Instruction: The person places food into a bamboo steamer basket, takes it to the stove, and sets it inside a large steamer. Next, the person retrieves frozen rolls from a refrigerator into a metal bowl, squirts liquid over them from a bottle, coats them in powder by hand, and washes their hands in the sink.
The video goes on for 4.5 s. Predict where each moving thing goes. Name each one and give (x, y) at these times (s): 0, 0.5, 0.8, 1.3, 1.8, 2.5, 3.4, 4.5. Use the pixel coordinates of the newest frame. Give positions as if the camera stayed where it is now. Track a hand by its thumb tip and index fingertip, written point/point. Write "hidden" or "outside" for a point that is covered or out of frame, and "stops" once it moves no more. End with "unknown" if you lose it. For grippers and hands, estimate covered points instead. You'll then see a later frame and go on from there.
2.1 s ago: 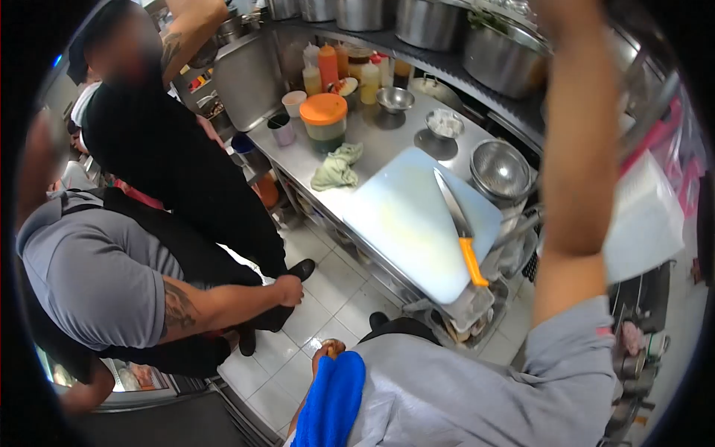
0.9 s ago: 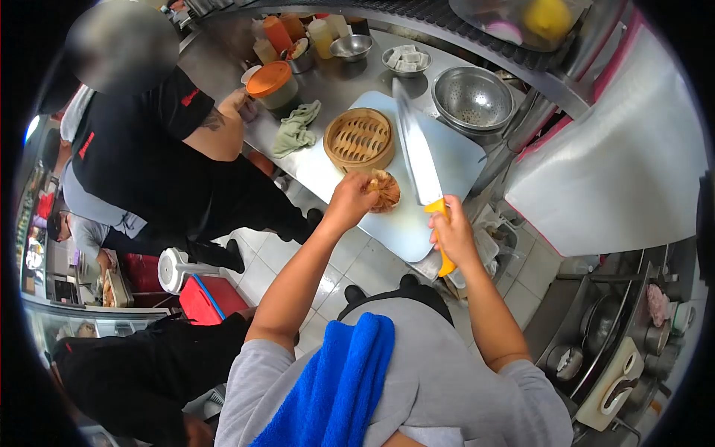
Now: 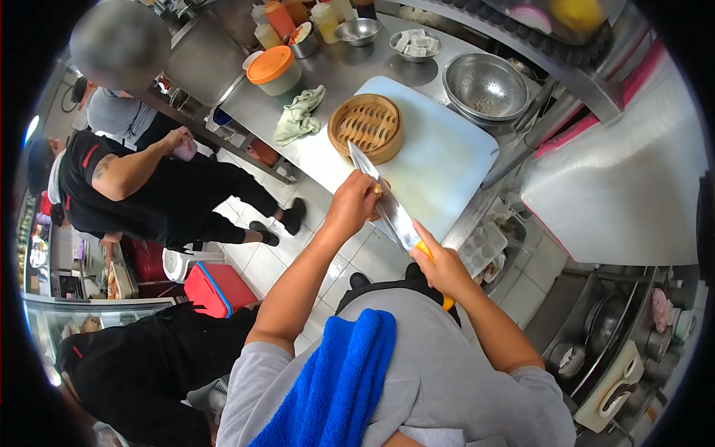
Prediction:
chef's knife with yellow handle: (399, 223) (468, 178) (434, 139) (428, 138) stops
small plastic bag for marinated meat: (377, 201) (384, 164) (408, 180) (430, 183) (418, 187) (399, 177) (401, 189) (361, 114)
small white dish: hidden hidden hidden hidden hidden (295, 199) (360, 118) (360, 118)
left hand: (378, 191)/(374, 187) (369, 163)/(363, 155) (367, 183)/(364, 173) (307, 186)/(308, 187) (345, 165)/(342, 159) (283, 202)/(280, 201) (361, 188)/(366, 182) (352, 100)/(355, 99)
right hand: (416, 251)/(417, 220) (467, 211)/(475, 189) (438, 183)/(441, 163) (430, 177)/(437, 168) (425, 188)/(427, 176) (419, 176)/(410, 152) (412, 191)/(426, 174) (371, 106)/(369, 104)

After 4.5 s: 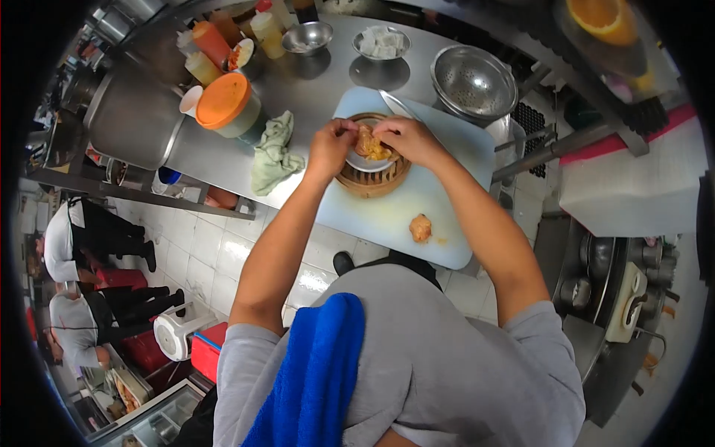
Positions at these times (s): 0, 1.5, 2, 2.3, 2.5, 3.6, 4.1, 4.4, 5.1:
small plastic bag for marinated meat: (371, 143) (527, 205) hidden hidden hidden hidden hidden hidden hidden
single chunk of raw meat: (420, 228) (420, 228) (420, 228) (420, 228) (420, 228) (386, 138) (368, 133) (366, 136) (379, 150)
left hand: (355, 129)/(356, 126) (371, 133)/(380, 116) (363, 138)/(365, 121) (352, 142)/(357, 126) (344, 140)/(350, 122) (333, 169)/(332, 159) (360, 142)/(358, 127) (359, 137)/(355, 118) (351, 135)/(352, 122)
right hand: (383, 133)/(378, 129) (541, 201)/(539, 194) (392, 160)/(393, 143) (381, 143)/(386, 131) (398, 143)/(406, 133) (386, 139)/(384, 127) (375, 132)/(371, 127) (371, 128)/(374, 127) (382, 153)/(387, 141)

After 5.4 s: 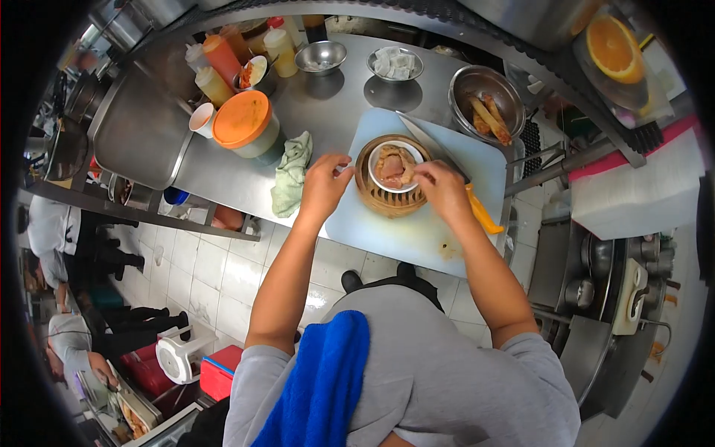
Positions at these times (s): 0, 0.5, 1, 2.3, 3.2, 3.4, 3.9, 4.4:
round bamboo steamer basket: (393, 179) (396, 176) (291, 176) (205, 165) stops
small white dish: (395, 167) (396, 167) (285, 167) (202, 159) stops
left hand: (354, 167)/(351, 158) (367, 177)/(355, 167) (254, 191)/(254, 178) (191, 181)/(183, 178) (189, 188)/(186, 184) stops
right hand: (420, 174)/(420, 163) (429, 169)/(431, 163) (323, 131)/(328, 125) (184, 127)/(186, 127) (239, 61)/(246, 59) (235, 70)/(243, 66) (251, 63)/(258, 61) (188, 145)/(193, 143)

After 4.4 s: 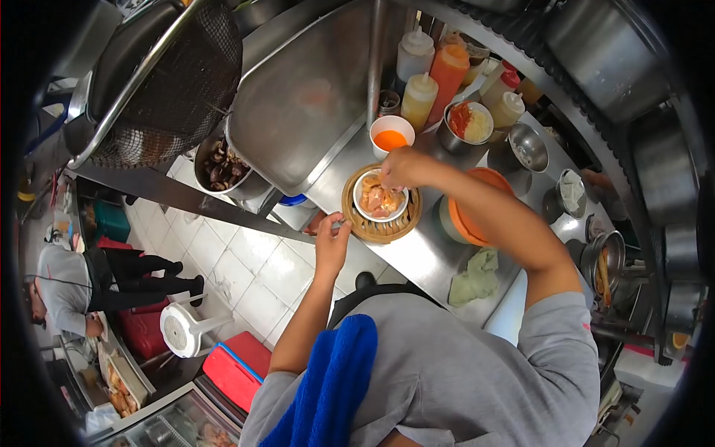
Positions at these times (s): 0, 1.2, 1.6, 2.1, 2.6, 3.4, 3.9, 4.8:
round bamboo steamer basket: (381, 205) (380, 204) (371, 212) (354, 292) (395, 384) (407, 399) (402, 422) outside
small white dish: (380, 197) (380, 194) (371, 201) (355, 285) (401, 381) (411, 402) (407, 426) outside
left hand: (347, 222)/(342, 215) (366, 226)/(348, 218) (350, 227)/(347, 218) (330, 311)/(329, 292) (377, 385)/(377, 365) (400, 384)/(404, 368) (365, 316)/(351, 309) (479, 352)/(487, 345)
right hand: (388, 181)/(393, 179) (515, 122)/(510, 119) (464, 303)/(460, 291) (411, 383)/(408, 383) (410, 415)/(407, 408) (401, 417)/(398, 411) (394, 428)/(393, 420) outside/(440, 445)

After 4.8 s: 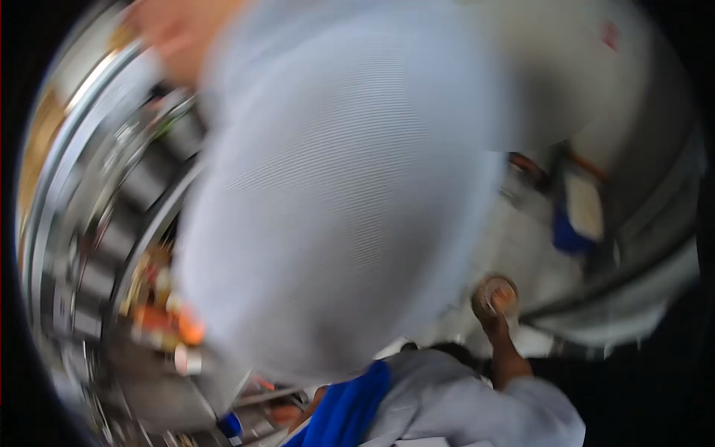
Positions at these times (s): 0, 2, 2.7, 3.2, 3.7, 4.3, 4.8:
round bamboo steamer basket: (495, 299) (428, 157) (340, 116) (296, 98) (278, 75) (289, 52) (300, 47)
small white dish: (499, 296) (427, 154) (338, 115) (294, 97) (276, 74) (289, 50) (301, 45)
left hand: (315, 304)/(313, 296) (318, 245)/(321, 242) (323, 124)/(327, 129) (291, 99)/(290, 104) (272, 79)/(273, 84) (274, 53)/(273, 57) (258, 49)/(257, 46)
right hand: (496, 298)/(486, 291) (439, 154)/(440, 161) (347, 108)/(352, 114) (302, 91)/(306, 96) (288, 71)/(283, 70) (297, 50)/(295, 48) (307, 46)/(306, 44)

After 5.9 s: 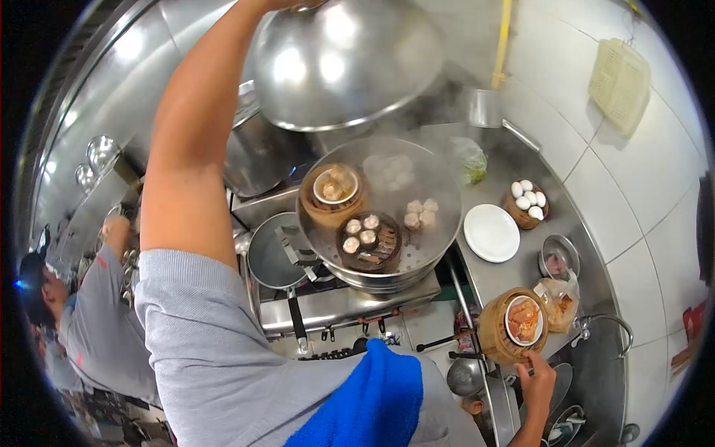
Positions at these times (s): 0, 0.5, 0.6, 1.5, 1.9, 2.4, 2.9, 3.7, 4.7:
round bamboo steamer basket: (513, 321) (511, 323) (508, 321) (396, 155) (385, 154) (384, 155) (394, 152) hidden hidden
small white dish: (523, 317) (521, 320) (518, 318) (402, 150) (389, 150) (387, 152) (396, 145) hidden hidden
domed steel steamer lid: (324, 106) (278, 90) (279, 93) (278, 97) (277, 96) (280, 96) (281, 101) (426, 166) (393, 200)

